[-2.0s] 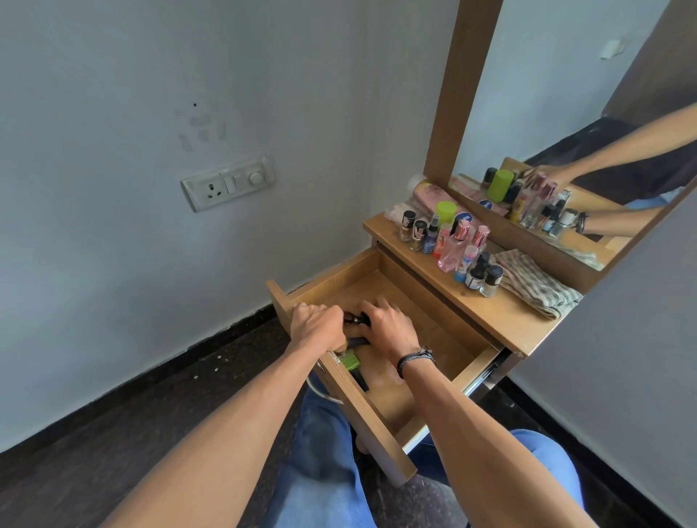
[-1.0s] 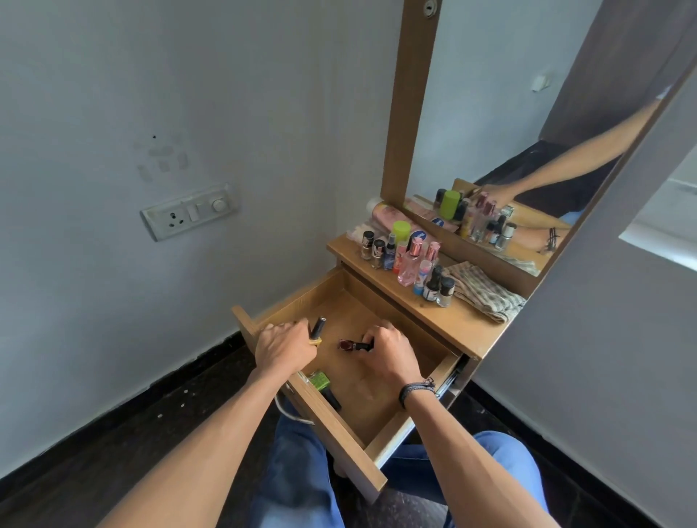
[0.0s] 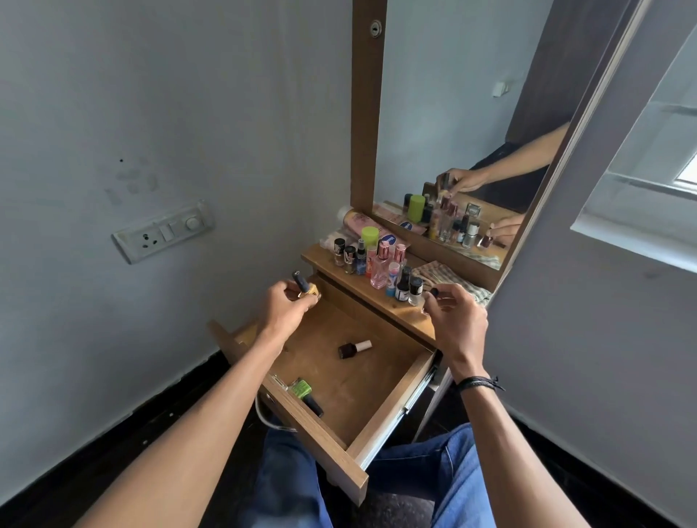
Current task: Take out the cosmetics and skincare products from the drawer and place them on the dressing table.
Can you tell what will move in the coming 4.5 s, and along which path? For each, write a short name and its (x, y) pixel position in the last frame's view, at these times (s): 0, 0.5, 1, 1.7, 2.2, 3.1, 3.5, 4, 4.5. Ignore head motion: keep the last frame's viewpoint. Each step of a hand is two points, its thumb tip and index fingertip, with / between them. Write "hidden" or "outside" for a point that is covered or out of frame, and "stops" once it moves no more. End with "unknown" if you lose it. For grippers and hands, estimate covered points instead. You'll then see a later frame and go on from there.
yellow nail polish bottle with black cap: (307, 287) (315, 252) (326, 244) stops
dark nail polish bottle with white cap: (354, 348) (354, 348) (354, 348) (354, 348) (351, 350) (380, 336) (421, 307) (417, 299) (417, 298)
green nail polish bottle with black cap: (305, 395) (305, 395) (305, 395) (305, 395) (314, 406) (317, 407) (320, 400) (323, 392) (340, 363)
left hand: (318, 300)/(306, 292) (325, 262)/(316, 255) (332, 256)/(324, 247) (312, 311)/(315, 298) (310, 385)/(330, 390) (308, 394)/(324, 404) (317, 399)/(331, 388) (311, 394)/(325, 387) (337, 361)/(341, 355)
right hand: (427, 294)/(433, 290) (421, 309)/(433, 293) (422, 309)/(436, 288) (418, 310)/(441, 284) (358, 352)/(350, 336) (383, 331)/(382, 315) (425, 298)/(430, 292) (427, 306)/(435, 287) (410, 340)/(408, 334)

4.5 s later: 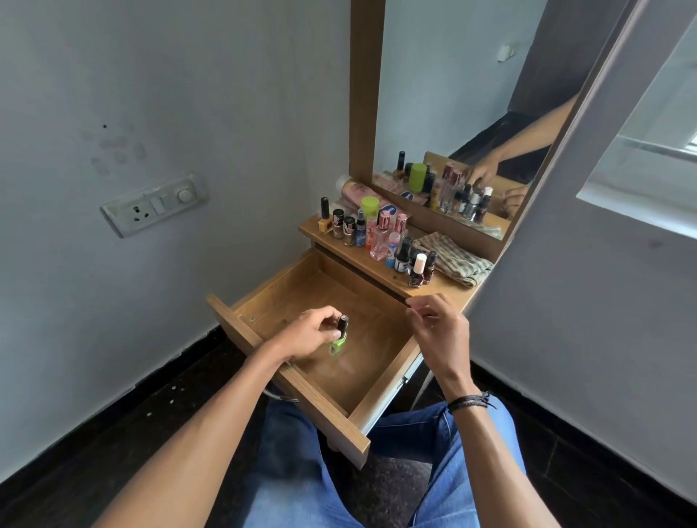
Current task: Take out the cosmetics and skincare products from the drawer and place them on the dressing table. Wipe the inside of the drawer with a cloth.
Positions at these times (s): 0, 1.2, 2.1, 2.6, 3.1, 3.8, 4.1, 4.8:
green nail polish bottle with black cap: (340, 335) (433, 280) stops
beige checkered cloth: (455, 258) (455, 258) (445, 248) (472, 261) (469, 332) (327, 303) (322, 296) (300, 292)
left hand: (337, 333)/(341, 327) (361, 338)/(360, 328) (357, 334)/(354, 313) (336, 330)/(342, 323) (303, 318)/(279, 284) (282, 297)/(261, 274) (268, 301)/(255, 274) (238, 304)/(221, 277)
right hand: (411, 311)/(409, 305) (434, 262)/(441, 254) (443, 268)/(452, 252) (481, 266)/(485, 268) (488, 334)/(481, 333) (334, 301)/(340, 292) (331, 316)/(327, 294) (296, 304)/(292, 287)

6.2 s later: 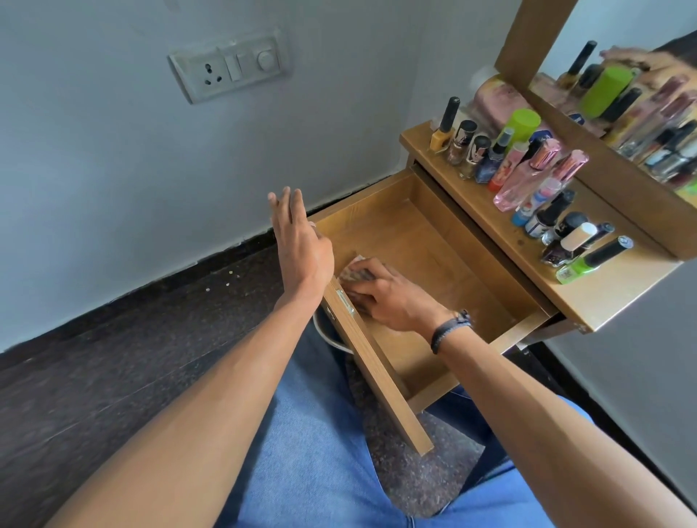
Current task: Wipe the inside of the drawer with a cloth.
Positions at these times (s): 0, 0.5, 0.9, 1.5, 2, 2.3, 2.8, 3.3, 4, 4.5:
beige checkered cloth: (355, 277) (340, 249) (356, 279) (367, 235) (395, 220) (372, 242) (391, 219) (391, 219) (391, 220) (374, 252)
left hand: (300, 225)/(288, 186) (304, 221)/(290, 189) (306, 223)/(293, 188) (314, 224)/(302, 188) (314, 224)/(303, 188) (315, 225)/(304, 188) (316, 226)/(305, 190) (316, 226)/(305, 190) (313, 226)/(309, 194) (315, 228)/(320, 199)
right hand: (367, 298)/(339, 280) (340, 269)/(322, 246) (364, 305)/(341, 278) (372, 249)/(356, 229) (400, 233)/(387, 209) (377, 257)/(365, 231) (389, 232)/(388, 211) (395, 227)/(389, 211) (392, 231)/(389, 211) (369, 270)/(365, 242)

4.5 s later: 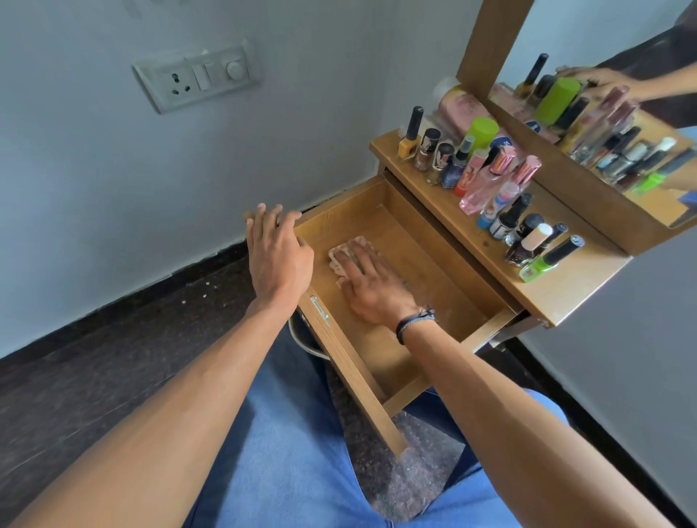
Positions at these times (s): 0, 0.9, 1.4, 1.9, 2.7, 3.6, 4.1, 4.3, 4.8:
beige checkered cloth: (348, 258) (326, 275) (374, 300) (349, 310) (390, 277) (379, 301) (398, 304) (359, 315) (425, 284)
right hand: (344, 276)/(339, 248) (334, 298)/(310, 283) (375, 286)/(345, 280) (355, 339)/(334, 316) (401, 294)/(386, 274) (395, 323)/(375, 300) (411, 324)/(400, 319) (370, 331)/(357, 328) (450, 295)/(431, 278)

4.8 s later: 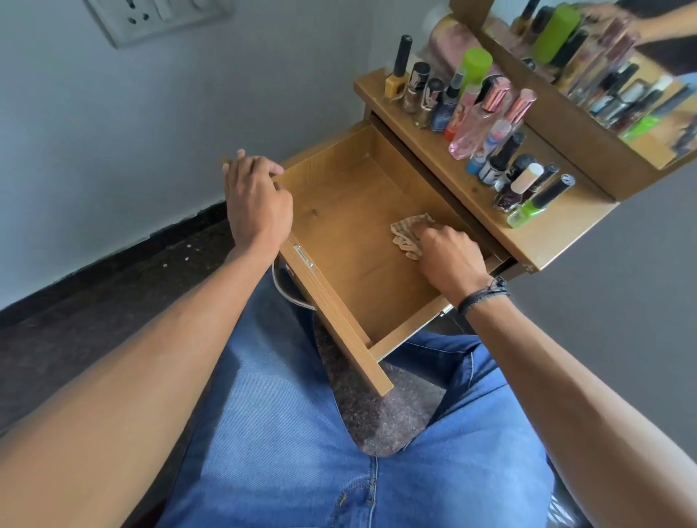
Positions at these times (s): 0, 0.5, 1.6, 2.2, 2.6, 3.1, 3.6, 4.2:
beige checkered cloth: (412, 235) (361, 274) (415, 239) (356, 281) (413, 243) (352, 284) (355, 289) (372, 291)
right hand: (436, 245)/(418, 229) (379, 292)/(370, 260) (438, 272)/(419, 228) (386, 296)/(369, 257) (431, 255)/(420, 225) (375, 300)/(360, 280) (367, 330)/(353, 290) (415, 290)/(358, 255)

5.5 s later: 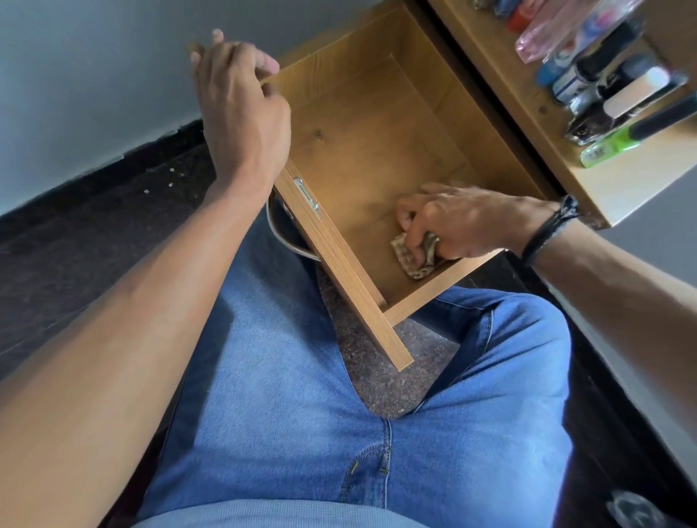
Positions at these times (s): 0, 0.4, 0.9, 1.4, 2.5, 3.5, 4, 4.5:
beige checkered cloth: (415, 254) (409, 259) (387, 270) (373, 238) (383, 270) (405, 188) (418, 236) (439, 216)
right hand: (440, 248)/(419, 266) (423, 253)/(416, 271) (395, 277)/(392, 291) (388, 240)/(359, 243) (397, 268)/(380, 284) (409, 184)/(412, 174) (426, 195)/(458, 217) (410, 216)/(444, 232)

